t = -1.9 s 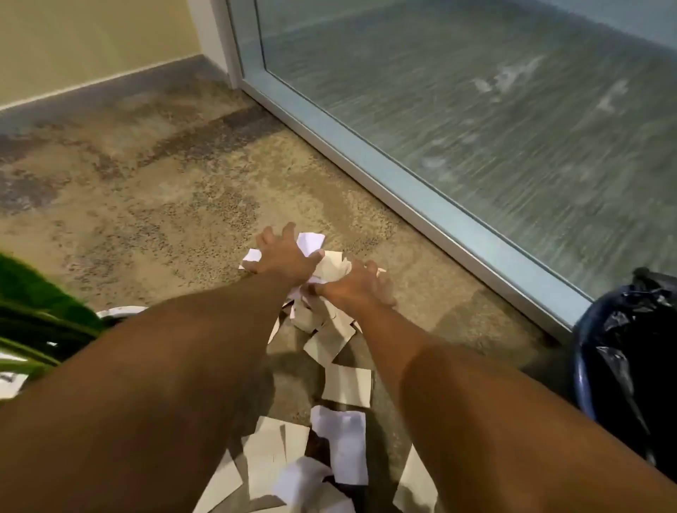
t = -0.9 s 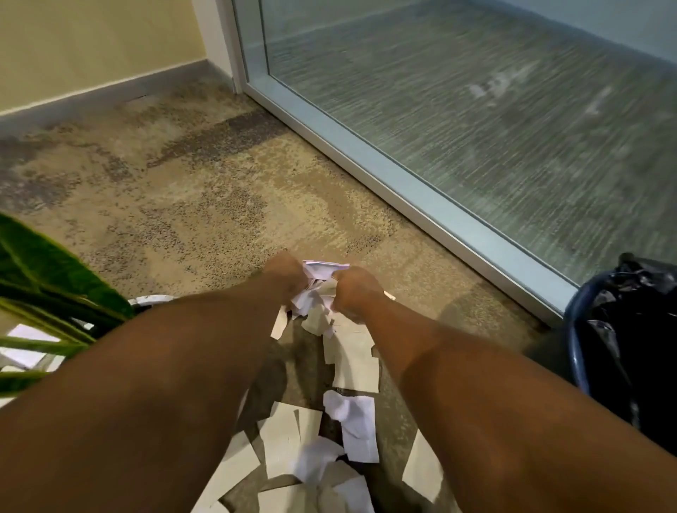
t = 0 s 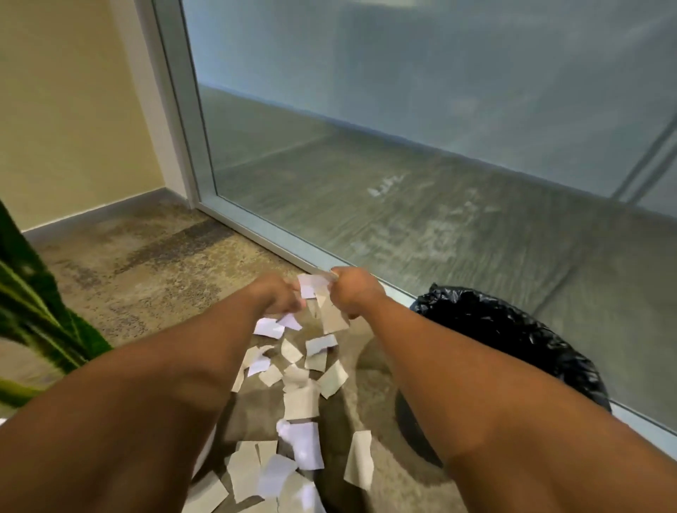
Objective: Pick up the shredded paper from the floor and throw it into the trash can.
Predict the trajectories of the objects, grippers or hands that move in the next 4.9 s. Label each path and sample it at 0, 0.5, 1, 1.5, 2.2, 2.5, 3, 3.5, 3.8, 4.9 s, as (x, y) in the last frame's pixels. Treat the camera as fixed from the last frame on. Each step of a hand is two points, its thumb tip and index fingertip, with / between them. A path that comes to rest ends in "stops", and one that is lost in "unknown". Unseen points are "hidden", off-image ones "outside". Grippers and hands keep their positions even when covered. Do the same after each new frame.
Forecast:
bunch of white and beige paper scraps: (322, 294) (418, 268) (490, 348) (468, 401) hidden hidden hidden hidden hidden hidden
bunch of white and beige paper scraps: (296, 344) (296, 344) (296, 344) (296, 344) (296, 344) (296, 344) (278, 322) (276, 339) (277, 361) (308, 314)
left hand: (302, 305)/(297, 292) (406, 274)/(403, 268) (482, 338)/(483, 328) (421, 282)/(422, 270) (302, 311)/(300, 307) (286, 334)/(272, 314) (289, 363)/(283, 311) (283, 367)/(282, 333) (256, 406)/(264, 349) (295, 328)/(287, 319)
right hand: (335, 285)/(331, 285) (437, 265)/(433, 263) (483, 348)/(498, 356) (445, 291)/(455, 275) (314, 327)/(325, 301) (286, 354)/(308, 329) (278, 362)/(313, 326) (280, 371)/(278, 353) (274, 410)/(289, 363) (332, 315)/(330, 305)

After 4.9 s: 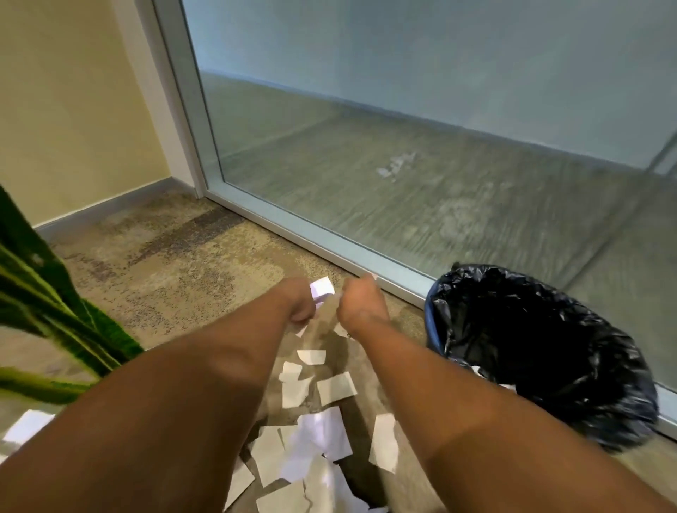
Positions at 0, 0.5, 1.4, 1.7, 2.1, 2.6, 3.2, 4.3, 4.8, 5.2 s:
bunch of white and beige paper scraps: (326, 296) (401, 245) (480, 362) (480, 362) (480, 362) (480, 362) (480, 362) (480, 362) (480, 362) hidden
small bunch of paper scraps: (315, 383) (315, 383) (315, 383) (315, 383) (315, 383) (310, 377) (307, 385) (360, 264) (486, 287) (496, 372)
left hand: (312, 311)/(303, 302) (391, 262)/(380, 258) (501, 276)/(488, 255) (417, 252)/(424, 252) (330, 302)/(335, 301) (298, 395)/(322, 332) (296, 398)/(300, 373) (335, 274)/(334, 272) (473, 279)/(457, 277) (493, 274)/(490, 275)
right hand: (350, 296)/(347, 286) (430, 241)/(427, 236) (490, 270)/(505, 284) (434, 242)/(433, 250) (338, 288)/(348, 296) (315, 409)/(322, 366) (314, 429)/(313, 391) (376, 255)/(376, 250) (505, 285)/(501, 282) (496, 299)/(503, 299)

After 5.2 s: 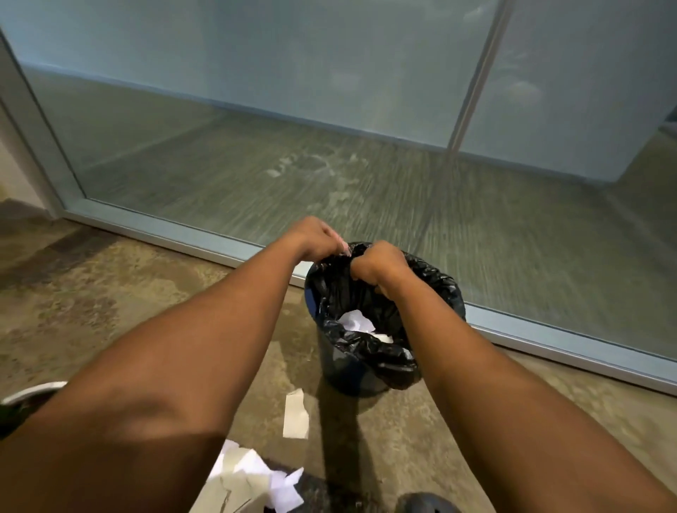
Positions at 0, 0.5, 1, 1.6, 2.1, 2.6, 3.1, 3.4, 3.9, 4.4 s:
oblong beige paper scrap: (295, 415) (295, 415) (295, 415) (295, 426) (250, 390) hidden hidden hidden hidden hidden
small beige paper scrap: (199, 367) (199, 367) (199, 367) (202, 359) (211, 361) (252, 242) hidden hidden hidden hidden
left hand: (348, 249)/(346, 250) (236, 266)/(236, 269) (211, 341)/(208, 334) (203, 369)/(195, 350) (207, 360)/(205, 363) (262, 254)/(257, 258) (345, 270)/(343, 263) (318, 248)/(327, 249) (214, 354)/(214, 363) (185, 450)/(195, 412)
right hand: (352, 268)/(360, 268) (237, 278)/(240, 271) (235, 373)/(244, 369) (287, 433)/(281, 385) (244, 367)/(243, 367) (272, 232)/(274, 221) (345, 269)/(357, 268) (322, 238)/(331, 236) (211, 339)/(234, 314) (203, 422)/(210, 397)

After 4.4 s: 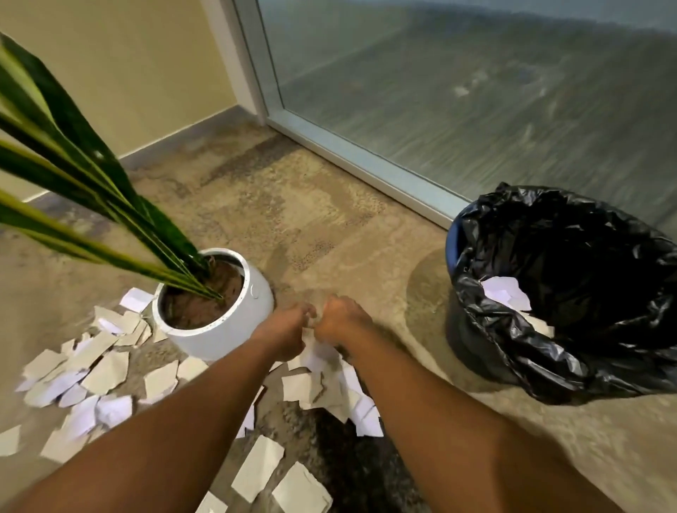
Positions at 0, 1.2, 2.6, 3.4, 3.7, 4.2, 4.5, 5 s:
bunch of mostly beige paper scraps: (313, 349) (340, 293) hidden hidden hidden hidden hidden hidden
bunch of beige and white paper scraps: (336, 395) (336, 395) (336, 395) (344, 391) (345, 394) (346, 395) (344, 391) (347, 357)
left hand: (300, 340)/(315, 314) (340, 297)/(323, 298) (390, 225)/(390, 233) (322, 410)/(335, 340) (327, 421)/(341, 336) (329, 410)/(339, 362) (328, 400)/(329, 372) (323, 387)/(322, 371)
right hand: (316, 325)/(328, 307) (371, 280)/(360, 280) (406, 227)/(423, 192) (358, 422)/(357, 361) (363, 433)/(353, 364) (355, 408)/(351, 367) (359, 391)/(354, 385) (382, 349)/(372, 347)

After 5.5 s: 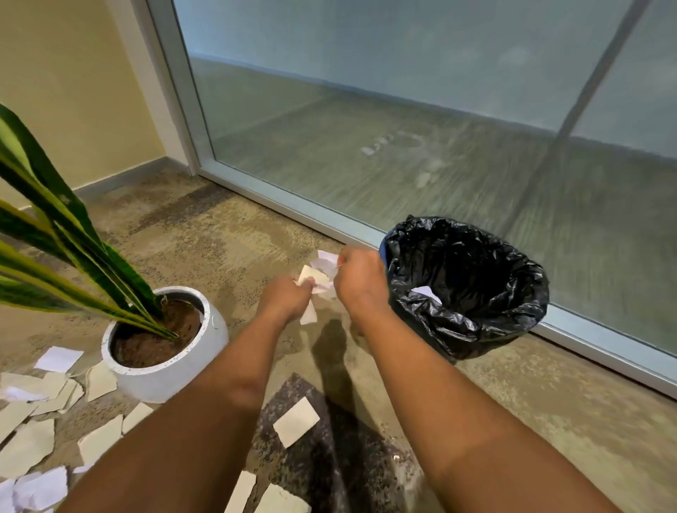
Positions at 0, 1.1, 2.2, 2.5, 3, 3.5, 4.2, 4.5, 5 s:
bunch of beige and white paper scraps: (318, 277) (439, 290) hidden hidden hidden hidden hidden hidden hidden
square beige paper scrap: (296, 421) (296, 421) (294, 422) (290, 428) (287, 428) (295, 390) (345, 243) (410, 226) hidden
narrow beige paper scrap: (241, 492) (241, 492) (241, 492) (242, 505) outside outside (328, 273) (389, 241) hidden
left hand: (311, 277)/(302, 284) (401, 222)/(399, 236) (276, 465)/(268, 433) outside/(257, 443) outside/(293, 492) (285, 503)/(291, 490) (311, 253)/(308, 256) (380, 241)/(378, 234) (364, 248)/(366, 247)
right hand: (355, 263)/(342, 261) (426, 246)/(424, 235) (302, 409)/(297, 403) (300, 438)/(292, 409) (299, 430)/(294, 416) (306, 394)/(298, 387) (363, 256)/(357, 243) (422, 238)/(420, 234) (412, 237)/(416, 235)

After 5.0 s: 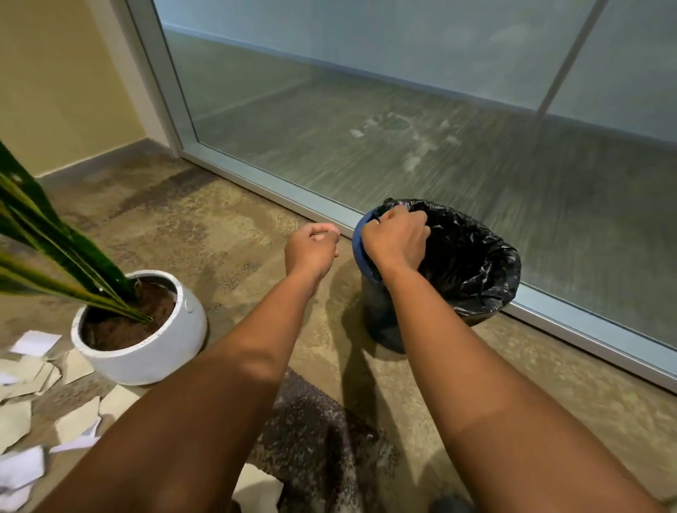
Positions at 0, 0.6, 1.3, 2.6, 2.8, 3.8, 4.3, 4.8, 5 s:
long beige paper scraps: (257, 490) (257, 490) (257, 490) outside outside (273, 359) (320, 240) (424, 184) (439, 208)
handful of beige and white paper scraps: (159, 411) (159, 411) (177, 383) (220, 428) (215, 436) (250, 373) (314, 245) (445, 193) (466, 216)
left hand: (334, 232)/(336, 230) (236, 354)/(241, 353) (213, 407)/(212, 361) (212, 407)/(224, 400) (206, 417)/(218, 407) (253, 346)/(249, 350) (306, 232)/(315, 225) (422, 202)/(415, 209) (435, 237)/(447, 240)
right hand: (380, 220)/(387, 219) (249, 320)/(250, 317) (238, 468)/(227, 412) outside/(228, 477) (250, 499)/(236, 465) (280, 365)/(279, 349) (311, 252)/(313, 232) (424, 197)/(425, 190) (443, 222)/(441, 214)

